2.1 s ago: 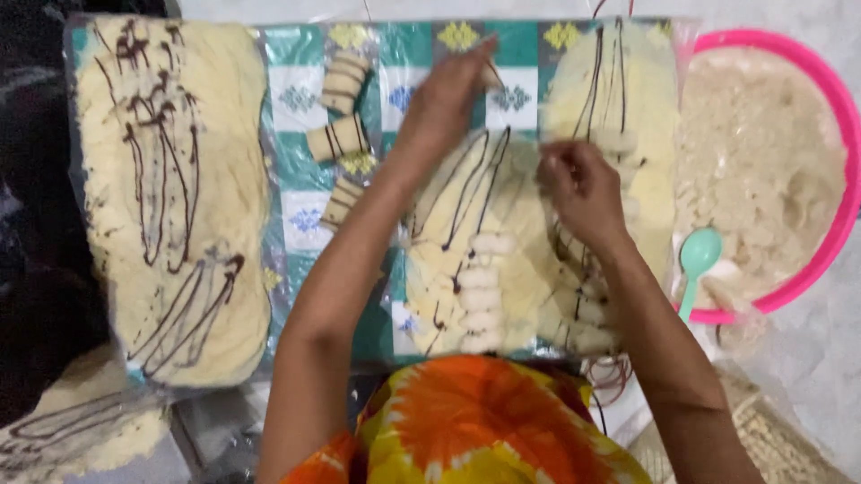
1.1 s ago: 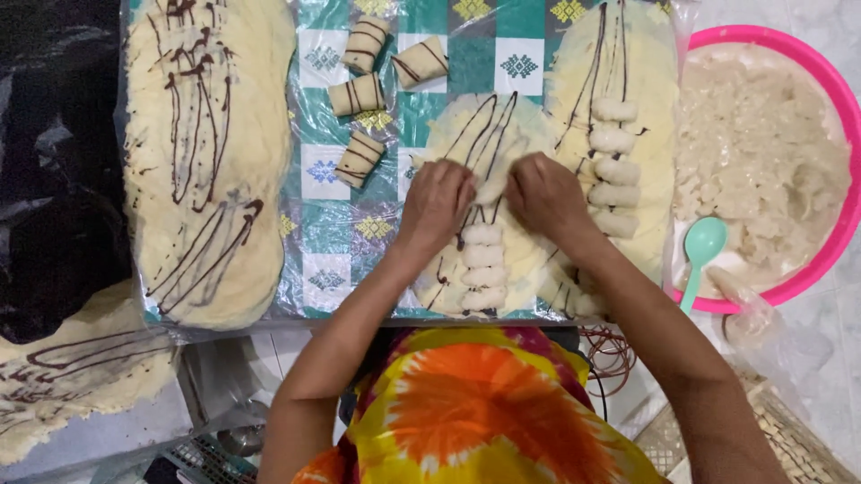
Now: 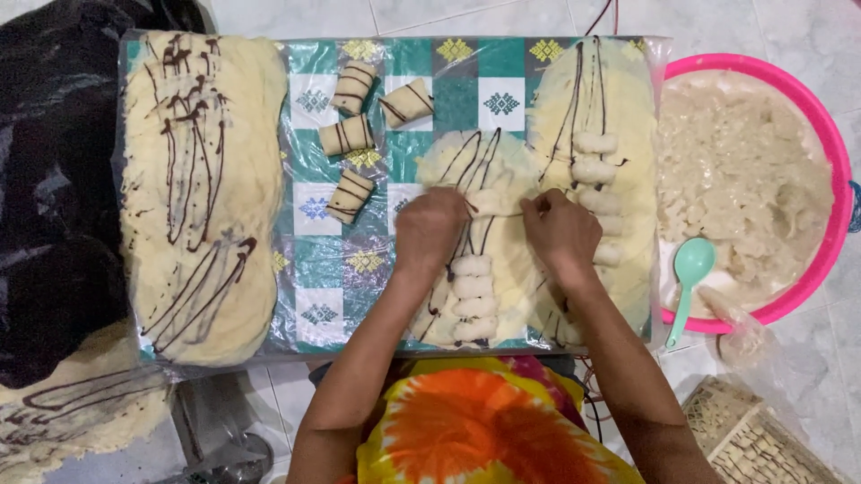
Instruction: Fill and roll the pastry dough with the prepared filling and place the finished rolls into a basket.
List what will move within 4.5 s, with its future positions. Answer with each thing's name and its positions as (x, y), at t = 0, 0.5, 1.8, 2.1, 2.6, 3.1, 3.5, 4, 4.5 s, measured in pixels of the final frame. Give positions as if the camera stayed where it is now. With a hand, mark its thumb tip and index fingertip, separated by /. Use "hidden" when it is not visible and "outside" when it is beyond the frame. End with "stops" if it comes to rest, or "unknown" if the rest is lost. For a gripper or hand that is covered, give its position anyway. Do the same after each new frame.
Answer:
chocolate-striped pastry roll: (494, 202) (481, 172) (476, 157) (484, 136) (478, 118) (473, 102) stops
chocolate-striped pastry roll: hidden hidden hidden (470, 252) (470, 252) (470, 263) (469, 251) (475, 233) (476, 233)
left hand: (459, 206)/(452, 216) (479, 218)/(486, 195) (466, 181)/(475, 134) (457, 128)/(463, 96) (479, 135)/(497, 87) (448, 272)/(441, 271) (453, 250)/(445, 246) (474, 267)/(471, 219) (440, 233)/(427, 248)
right hand: (514, 206)/(534, 213) (484, 229)/(489, 217) (485, 161)/(488, 143) (506, 106)/(496, 107) (523, 227)/(514, 222) (493, 276)/(501, 273) (490, 245)/(496, 240) (484, 266)/(489, 230) (517, 241)/(536, 258)

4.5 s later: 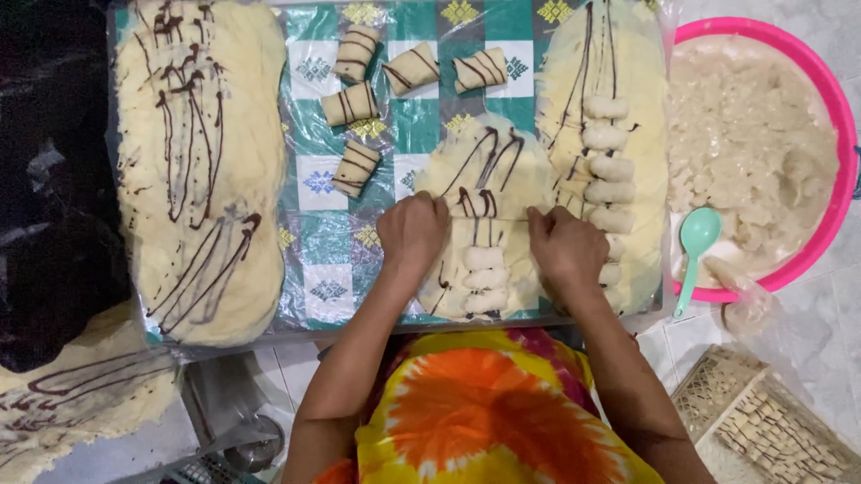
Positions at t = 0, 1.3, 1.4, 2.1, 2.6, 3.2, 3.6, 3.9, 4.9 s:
chocolate-striped pastry roll: (484, 204) (481, 177) (482, 175) (492, 155) (507, 122) (438, 127) (394, 130) stops
chocolate-striped pastry roll: hidden hidden hidden (482, 253) (482, 253) (482, 253) (484, 256) (484, 255) (496, 217)
left hand: (449, 204)/(435, 221) (479, 216)/(485, 202) (477, 217)/(482, 203) (475, 174)/(486, 129) (501, 130)/(511, 91) (441, 126)/(433, 94) (456, 269)/(451, 267) (466, 264)/(456, 270) (499, 256)/(497, 207)
right hand: (527, 211)/(546, 229) (493, 134)/(491, 123) (490, 134)/(489, 124) (492, 163)/(496, 140) (516, 113)/(521, 95) (513, 262)/(509, 253) (514, 268)/(513, 261) (508, 265)/(512, 259) (506, 240)/(506, 203)

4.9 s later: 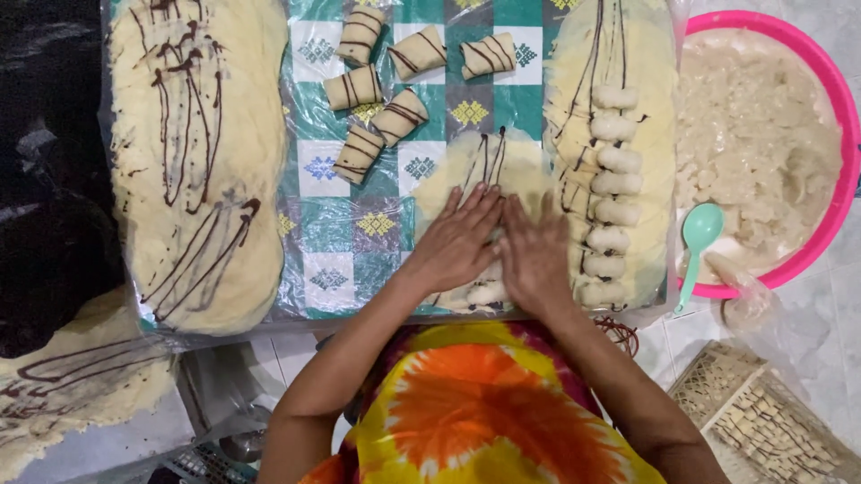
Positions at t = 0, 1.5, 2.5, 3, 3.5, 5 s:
chocolate-striped pastry roll: (500, 208) (492, 178) (506, 170) (524, 145) (437, 84) (437, 84)
chocolate-striped pastry roll: hidden hidden (489, 263) (489, 263) (493, 267) (482, 238)
left hand: (504, 248)/(503, 198) (502, 216)/(507, 207) (492, 185)/(503, 151) (517, 141)/(531, 111) (474, 274)/(466, 267) (448, 235)/(434, 249)
right hand: (511, 231)/(512, 194) (509, 156)/(515, 146) (514, 179)/(516, 159) (535, 121)/(540, 102) (520, 282)/(517, 276) (529, 247)/(550, 259)

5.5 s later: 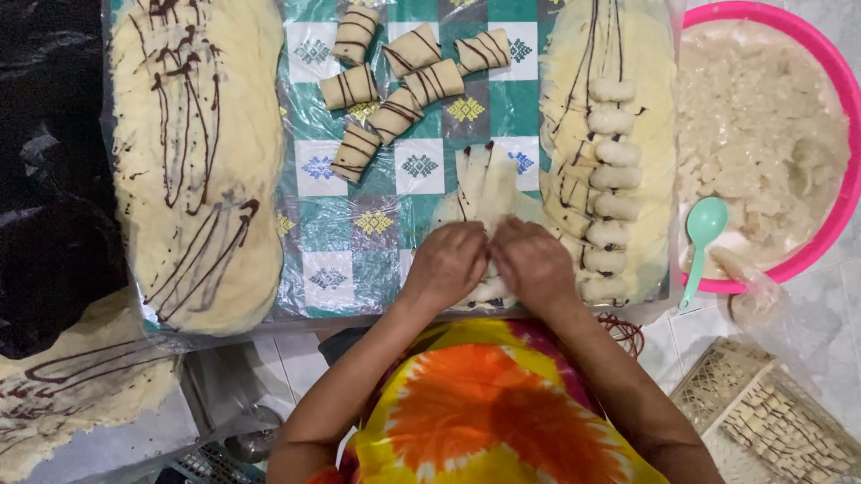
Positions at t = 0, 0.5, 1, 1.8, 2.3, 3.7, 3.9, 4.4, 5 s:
chocolate-striped pastry roll: (487, 202) (485, 194) (485, 199) (488, 184) (503, 163) (496, 105) stops
chocolate-striped pastry roll: hidden hidden hidden (485, 278) (485, 278) (500, 257) (490, 262) (488, 260) (494, 233)
left hand: (486, 250)/(485, 234) (500, 239)/(507, 226) (486, 243)/(488, 228) (479, 192)/(478, 146) (485, 161)/(495, 117) (503, 280)/(501, 242) (491, 294)/(475, 245) (452, 266)/(440, 281) (483, 277)/(491, 256)
right hand: (492, 247)/(498, 239) (501, 163)/(499, 150) (500, 168)/(497, 159) (491, 199)/(489, 174) (500, 139)/(504, 117) (511, 253)/(512, 240) (505, 294)/(513, 254) (532, 271)/(555, 286) (492, 279)/(495, 274)

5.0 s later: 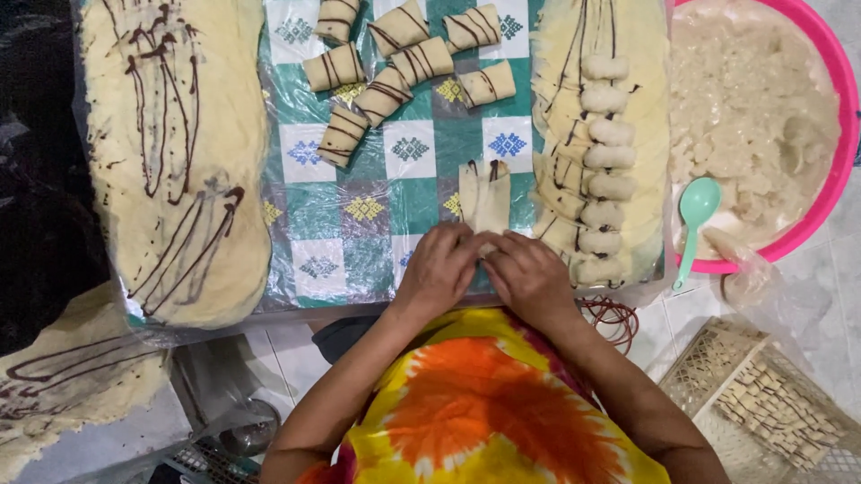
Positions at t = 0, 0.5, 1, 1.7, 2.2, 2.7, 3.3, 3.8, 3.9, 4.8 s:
chocolate-striped pastry roll: (486, 215) (483, 202) (486, 220) (512, 160) (418, 121) stops
chocolate-striped pastry roll: (604, 67) (604, 67) (604, 67) (604, 67) (604, 67) (609, 58) (626, 13) (609, 32) (619, 29) outside
left hand: (475, 260)/(484, 238) (493, 249)/(499, 239) (476, 258)/(481, 239) (497, 176)/(510, 145) (570, 103)/(575, 95) (591, 71)/(582, 64) (619, 50)/outside (576, 22)/(560, 44) (594, 16)/(581, 29) (630, 19)/(639, 6)
right hand: (485, 262)/(488, 257) (500, 175)/(499, 167) (487, 261)/(493, 219) (517, 159)/(517, 138) (645, 80)/(643, 76) (632, 69)/(638, 67) (648, 29)/outside (654, 28)/(661, 56) (657, 21)/(664, 42) outside

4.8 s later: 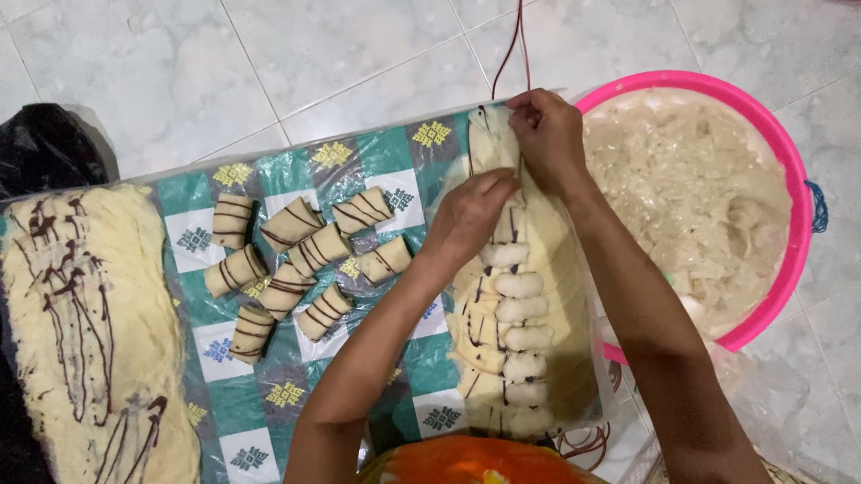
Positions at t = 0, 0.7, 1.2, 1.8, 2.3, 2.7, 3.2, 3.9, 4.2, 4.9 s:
chocolate-striped pastry roll: (492, 151) (497, 148) (514, 110) (353, 164) stops
chocolate-striped pastry roll: (506, 253) (506, 253) (506, 253) (506, 257) (507, 237) (508, 228) (507, 224) (499, 194) stops
left hand: (510, 197)/(516, 185) (490, 172)/(494, 141) (504, 120)/(513, 78) (455, 225)/(436, 222) (490, 244)/(483, 243) (506, 255)/(497, 211) (465, 228)/(453, 245) (496, 238)/(510, 209) (494, 233)/(512, 194) (493, 231)/(501, 216)
right hand: (514, 122)/(512, 106) (507, 170)/(505, 148) (535, 106)/(526, 89) (542, 276)/(532, 268) (527, 233)/(531, 224) (518, 255)/(521, 216) (553, 221)/(568, 235) (506, 243)/(511, 234) (499, 244)/(503, 235) (501, 146)/(496, 134)

